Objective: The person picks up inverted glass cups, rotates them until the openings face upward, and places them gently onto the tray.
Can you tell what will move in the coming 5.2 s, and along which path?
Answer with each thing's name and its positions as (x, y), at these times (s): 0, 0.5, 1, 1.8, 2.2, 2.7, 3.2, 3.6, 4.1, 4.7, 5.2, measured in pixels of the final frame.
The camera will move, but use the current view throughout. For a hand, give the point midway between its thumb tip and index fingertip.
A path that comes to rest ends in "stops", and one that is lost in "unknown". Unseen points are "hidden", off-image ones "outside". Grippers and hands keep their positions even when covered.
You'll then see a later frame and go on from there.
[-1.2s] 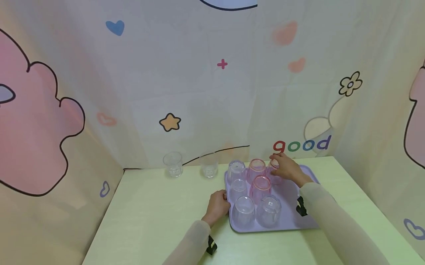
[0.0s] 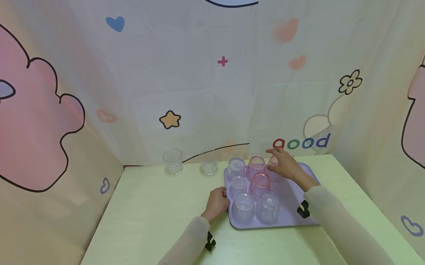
left hand: (228, 193) (228, 195) (228, 191) (208, 170) (192, 160) (182, 156) (181, 155) (183, 155) (183, 155) (183, 158) (183, 160)
right hand: (265, 157) (258, 161) (250, 167) (245, 175) (243, 179) (235, 185) (229, 192) (228, 194) (228, 195) (226, 196) (222, 194)

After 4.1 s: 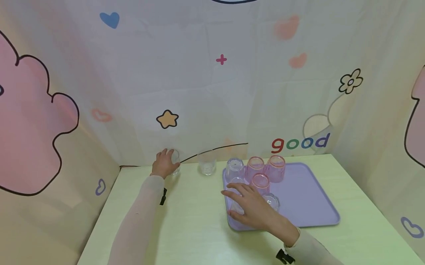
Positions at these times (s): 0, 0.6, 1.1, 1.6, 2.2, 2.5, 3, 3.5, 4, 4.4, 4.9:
clear faceted glass cup: (173, 161) (173, 165) (172, 168) (174, 167) (180, 161) (183, 160) (193, 161) (205, 163) (212, 165) (217, 168) (220, 171)
left hand: (181, 155) (181, 158) (181, 160) (183, 158) (186, 154) (187, 153) (195, 155) (202, 156) (206, 156) (210, 158) (213, 160)
right hand: (226, 197) (225, 198) (221, 195) (221, 192) (222, 184) (221, 180) (222, 174) (224, 166) (226, 162) (227, 164) (228, 167)

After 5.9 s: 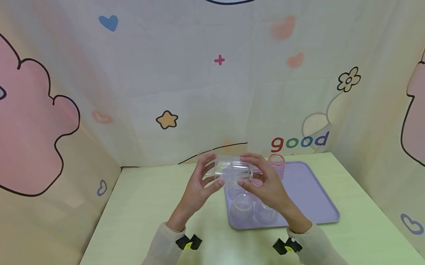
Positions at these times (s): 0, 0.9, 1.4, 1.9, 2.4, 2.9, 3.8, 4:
clear faceted glass cup: (232, 171) (257, 170) (267, 168) (277, 166) (287, 167) (291, 172) (281, 182) (280, 182)
left hand: (221, 164) (225, 177) (226, 187) (228, 191) (228, 195) stops
right hand: (240, 168) (257, 167) (263, 164) (274, 160) (283, 162) (286, 167) (275, 175) (275, 176)

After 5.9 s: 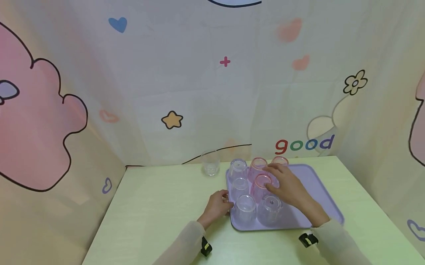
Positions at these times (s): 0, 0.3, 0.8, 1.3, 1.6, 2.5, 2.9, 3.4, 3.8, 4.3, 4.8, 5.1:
left hand: (232, 194) (229, 187) (220, 172) (216, 161) (216, 158) (219, 156) (219, 157) (219, 159) (219, 158) (215, 156) (212, 158) (210, 159)
right hand: (263, 173) (258, 175) (252, 178) (244, 182) (242, 184) (240, 186) (240, 186) (236, 183) (234, 179) (231, 175) (230, 173) (229, 171)

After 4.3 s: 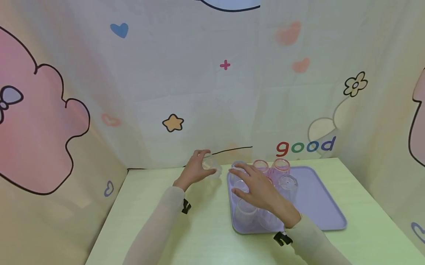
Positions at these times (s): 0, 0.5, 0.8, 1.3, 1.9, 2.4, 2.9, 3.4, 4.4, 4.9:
clear faceted glass cup: (212, 166) (214, 167) (216, 168) (218, 171) (224, 176) (229, 178) (237, 180) (251, 181) (275, 185) (284, 186)
left hand: (216, 159) (213, 160) (211, 162) (211, 165) (217, 169) (220, 170) (218, 167) (223, 174) (229, 186) (232, 191)
right hand: (232, 178) (230, 175) (230, 173) (232, 172) (230, 173) (234, 175) (240, 177) (252, 178) (273, 181) (281, 182)

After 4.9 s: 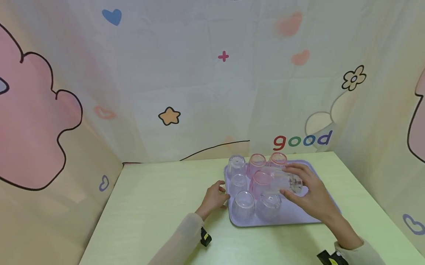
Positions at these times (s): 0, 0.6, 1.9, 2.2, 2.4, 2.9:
clear faceted glass cup: (282, 181) (292, 183) (296, 200) (294, 204) stops
right hand: (279, 177) (288, 179) (289, 190) (287, 193) (285, 195) (283, 193)

